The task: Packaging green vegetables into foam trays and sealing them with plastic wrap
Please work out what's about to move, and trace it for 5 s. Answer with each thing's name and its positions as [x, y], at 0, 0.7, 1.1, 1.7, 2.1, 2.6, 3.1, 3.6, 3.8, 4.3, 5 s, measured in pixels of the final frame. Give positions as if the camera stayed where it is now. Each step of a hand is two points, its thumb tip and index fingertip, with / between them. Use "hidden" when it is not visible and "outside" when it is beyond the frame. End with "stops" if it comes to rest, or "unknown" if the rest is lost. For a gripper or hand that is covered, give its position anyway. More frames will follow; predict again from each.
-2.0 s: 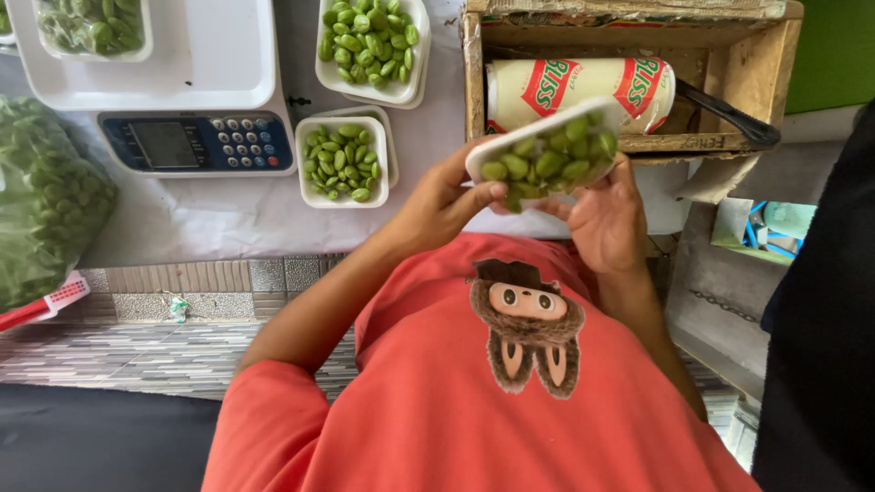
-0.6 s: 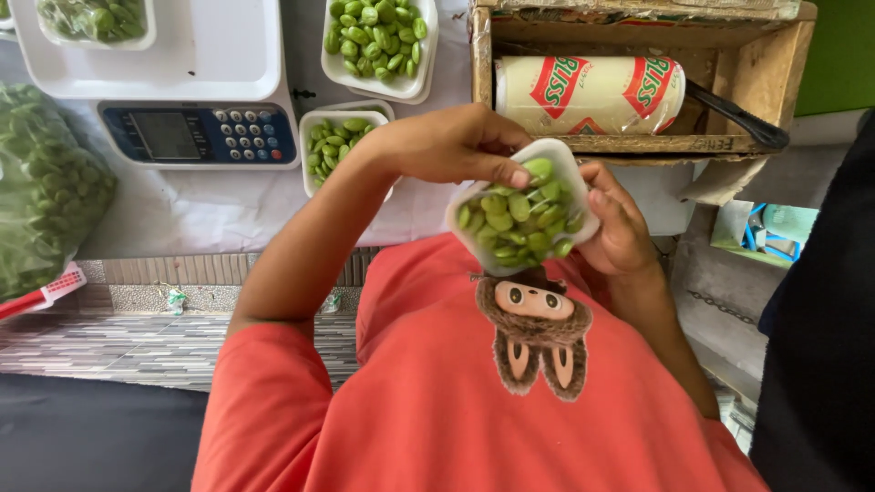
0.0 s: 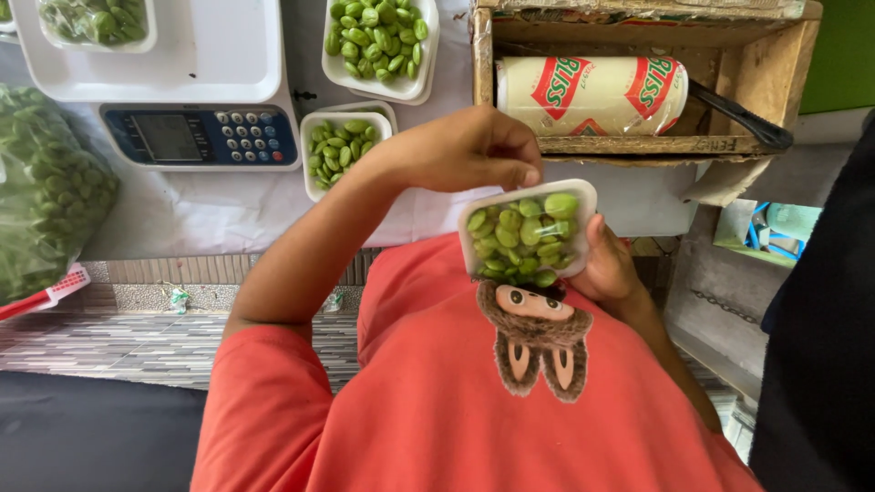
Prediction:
plastic-wrapped foam tray of green beans: [525, 235] [526, 246] [525, 248] [514, 258] [517, 259] [520, 259] [515, 260] [509, 255] [508, 249] [503, 248] [515, 224]
left hand: [535, 177]/[533, 177] [550, 159]/[545, 159] [578, 182]/[558, 179] [546, 240]/[517, 208] [593, 175]/[569, 185] [588, 148]/[558, 150] [568, 207]/[550, 215] [540, 238]/[544, 231] [536, 232]/[544, 221] [522, 200]/[530, 195] [488, 146]/[501, 152]
right hand: [591, 214]/[535, 196] [589, 239]/[555, 206] [589, 233]/[550, 203] [578, 240]/[541, 230] [571, 246]/[540, 246] [577, 257]/[535, 244] [575, 265]/[532, 240] [573, 244]/[547, 230] [587, 227]/[542, 215] [583, 222]/[540, 188] [606, 191]/[571, 217]

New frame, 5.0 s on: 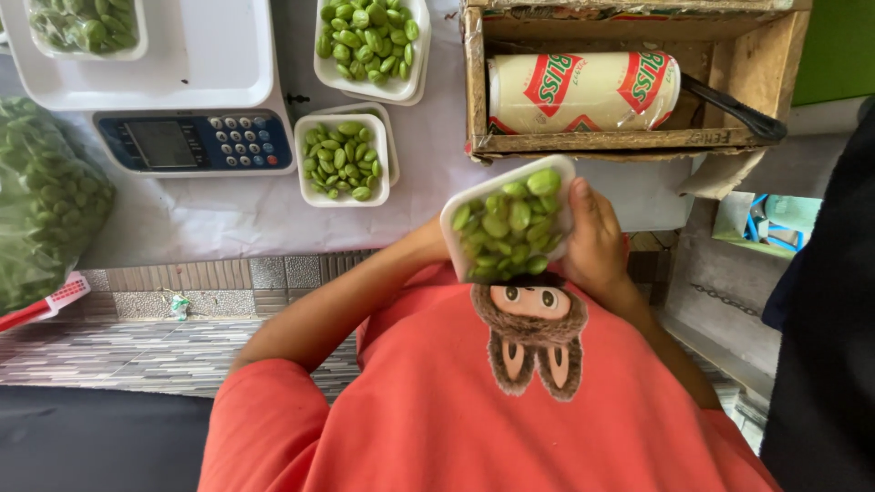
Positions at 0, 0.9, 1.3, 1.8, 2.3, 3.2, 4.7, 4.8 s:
plastic-wrapped foam tray of green beans: [509, 223] [539, 177] [555, 211] [557, 277] [542, 232] [530, 283] [532, 209] [527, 207]
left hand: [479, 146]/[493, 151] [515, 185]/[514, 146] [508, 227]/[514, 184] [502, 281]/[528, 259] [504, 272]/[514, 217] [524, 245]/[514, 247] [518, 142]/[525, 150] [510, 156]/[524, 151]
right hand: [598, 188]/[564, 215] [666, 148]/[598, 130] [669, 244]/[587, 183] [662, 333]/[602, 245] [635, 243]/[557, 221] [603, 321]/[547, 265] [597, 162]/[546, 167] [595, 166]/[554, 164]

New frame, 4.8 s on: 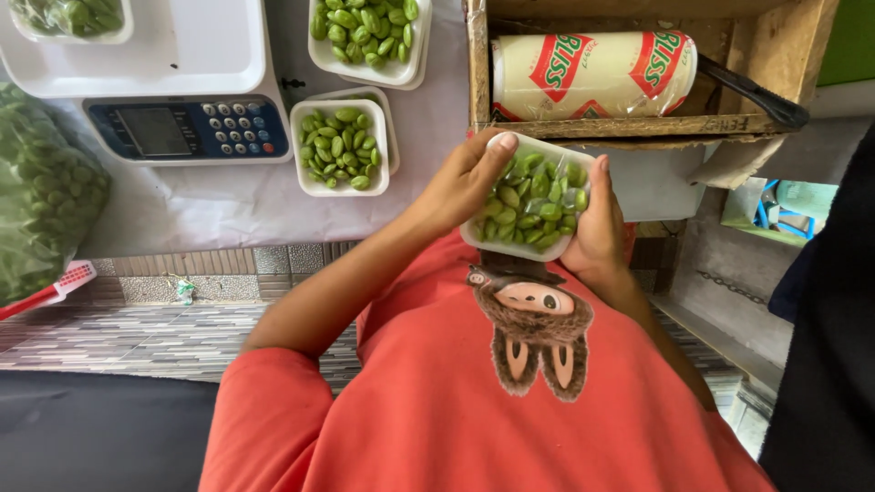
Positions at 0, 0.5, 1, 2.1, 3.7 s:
plastic-wrapped foam tray of green beans: [528, 197] [519, 187] [522, 177] [539, 186] [487, 181]
left hand: [511, 143]/[525, 137] [487, 127]/[506, 130] [483, 131]/[494, 121] [491, 166]/[506, 109] [461, 163]/[466, 140]
right hand: [599, 154]/[556, 152] [570, 177]/[562, 139] [587, 168]/[568, 133] [576, 207]/[590, 147] [503, 214]/[534, 133]

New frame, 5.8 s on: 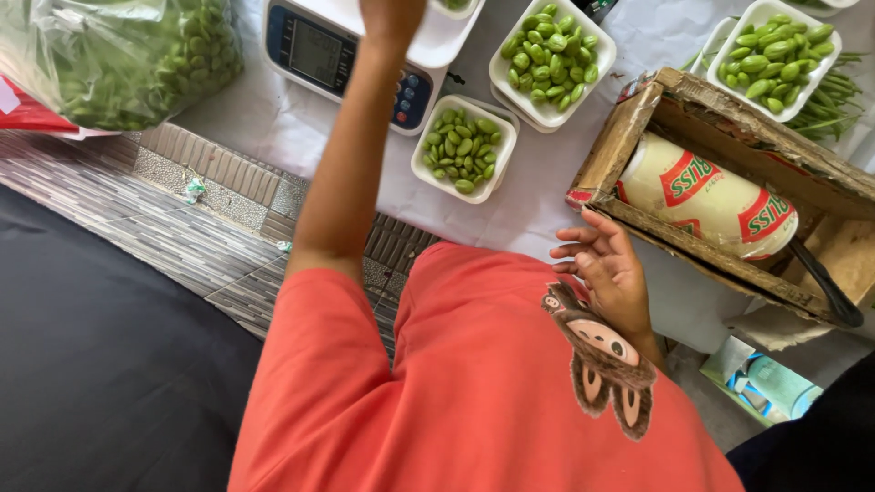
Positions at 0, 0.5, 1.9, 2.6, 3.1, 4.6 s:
white foam tray of small green beans: [462, 148] [462, 148] [464, 142] [472, 152] [527, 186] [640, 279]
wooden wrap dispenser box: [731, 198] [731, 198] [731, 198] [731, 198] [731, 198] [745, 211]
right hand: [583, 256]/[589, 213] [553, 242]/[544, 219] [496, 188]/[505, 158] [511, 192]/[514, 167] [563, 230]/[576, 201] [751, 289]/[794, 272]

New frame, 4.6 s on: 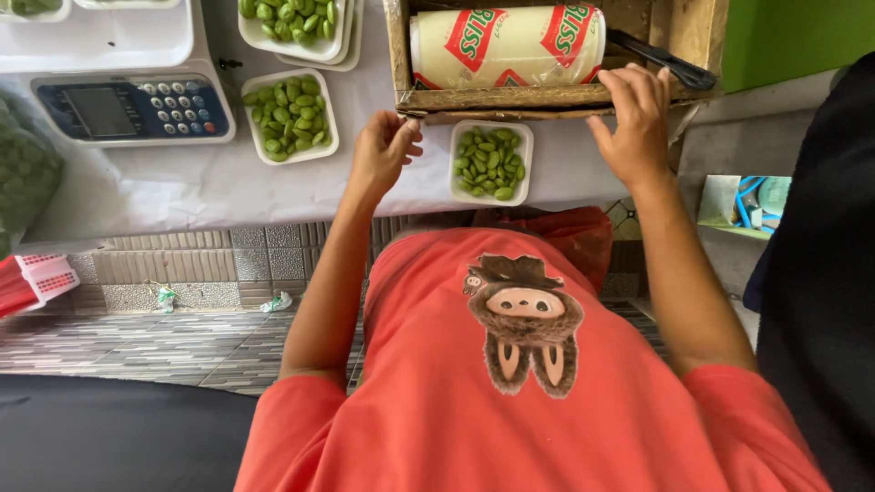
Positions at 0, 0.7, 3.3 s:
wooden wrap dispenser box: [554, 44] [555, 52] [550, 62]
left hand: [415, 123]/[407, 130] [415, 100]/[407, 109] [579, 26]/[513, 38]
right hand: [588, 114]/[603, 73] [577, 78]/[576, 65] [541, 145]/[545, 146]

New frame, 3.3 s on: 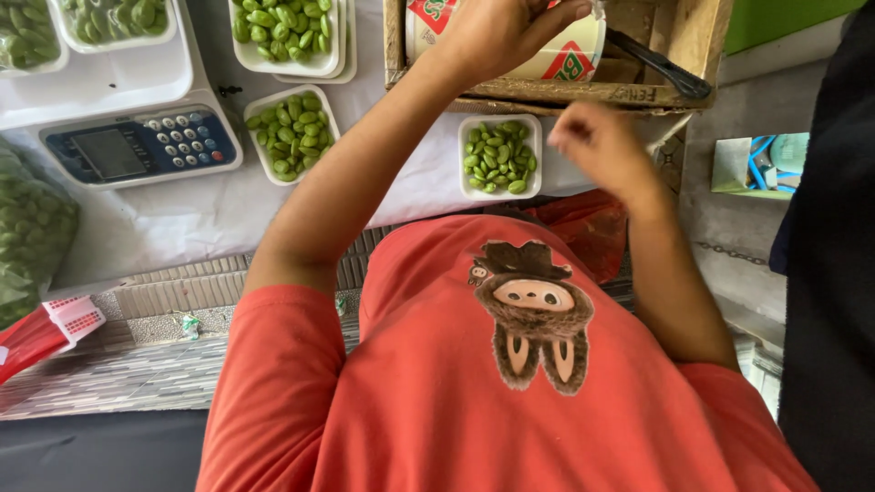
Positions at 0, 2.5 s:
right hand: [554, 134]/[558, 135] [522, 181]/[530, 173]

